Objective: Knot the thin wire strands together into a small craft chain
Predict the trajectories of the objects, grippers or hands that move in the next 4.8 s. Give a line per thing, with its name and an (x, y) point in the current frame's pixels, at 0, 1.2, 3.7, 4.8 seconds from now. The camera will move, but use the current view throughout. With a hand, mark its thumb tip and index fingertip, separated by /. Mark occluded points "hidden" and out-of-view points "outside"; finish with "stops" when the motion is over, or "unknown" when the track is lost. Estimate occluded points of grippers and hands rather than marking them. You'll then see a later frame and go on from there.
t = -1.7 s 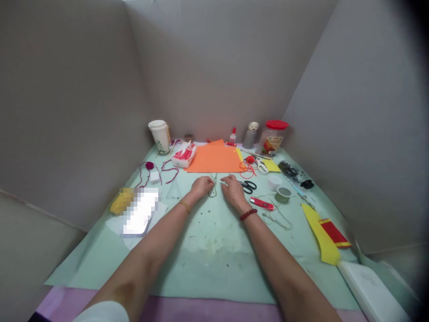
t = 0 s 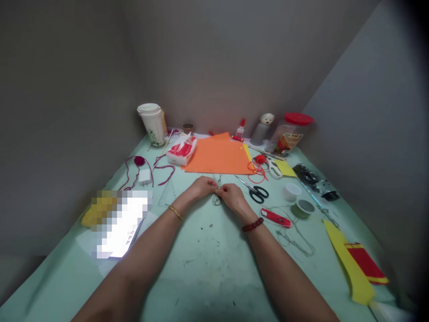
thin green knotted wire strands: (219, 190) (219, 191) (226, 200) (217, 189)
left hand: (216, 190)/(216, 191) (219, 190)/(216, 193) (214, 172)/(216, 177) (214, 183)/(212, 188)

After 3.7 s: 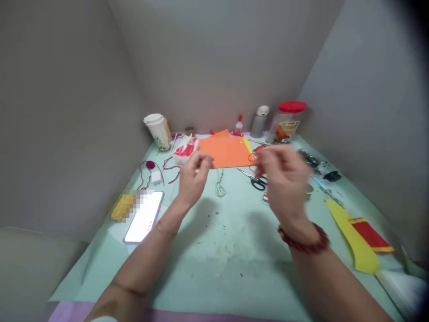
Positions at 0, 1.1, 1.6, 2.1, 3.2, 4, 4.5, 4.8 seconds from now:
left hand: (208, 161)/(211, 166) (217, 177)/(216, 181) (216, 176)/(215, 179) (220, 176)/(219, 179) (220, 180)/(219, 184) stops

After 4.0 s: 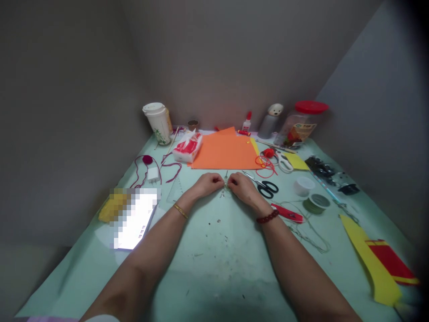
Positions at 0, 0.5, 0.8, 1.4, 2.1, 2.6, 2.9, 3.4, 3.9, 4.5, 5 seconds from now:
left hand: (223, 184)/(223, 187) (223, 183)/(223, 186) (222, 182)/(222, 186) (196, 167)/(199, 169) (222, 182)/(224, 186) (221, 184)/(222, 187) (221, 185)/(223, 187) (222, 184)/(222, 188) (224, 184)/(223, 188) stops
right hand: (231, 183)/(230, 186) (226, 181)/(230, 187) (226, 184)/(231, 186) (228, 186)/(231, 187) (228, 183)/(232, 188) (232, 186)/(233, 188) (234, 185)/(234, 187) (237, 183)/(238, 187) (241, 180)/(239, 182) (229, 194)/(230, 198) (222, 188)/(222, 189)

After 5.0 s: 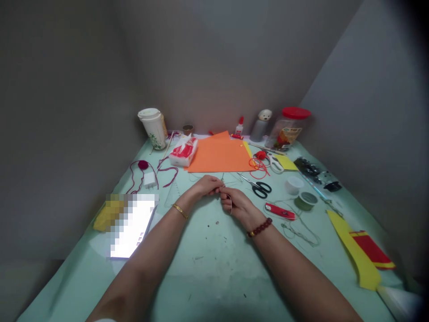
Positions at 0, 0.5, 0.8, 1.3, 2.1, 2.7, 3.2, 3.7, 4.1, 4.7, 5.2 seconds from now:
right hand: (220, 191)/(220, 191) (224, 210)/(230, 214) (235, 246)/(244, 261) (227, 189)/(229, 188) (226, 193)/(227, 197) (229, 194)/(230, 200) (224, 191)/(225, 191) (227, 189)/(227, 193) (228, 190)/(228, 194) (231, 188)/(231, 192) (226, 191)/(226, 192)

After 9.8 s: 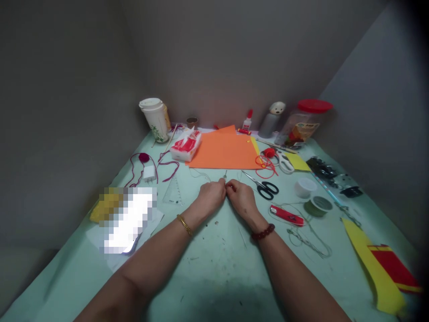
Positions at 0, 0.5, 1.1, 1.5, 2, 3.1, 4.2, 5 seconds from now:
right hand: (229, 187)/(225, 190) (230, 187)/(225, 189) (230, 186)/(227, 188) (230, 186)/(227, 188) (231, 186)/(228, 189) (219, 192)/(222, 195) (222, 205)/(217, 211) (226, 215)/(222, 222)

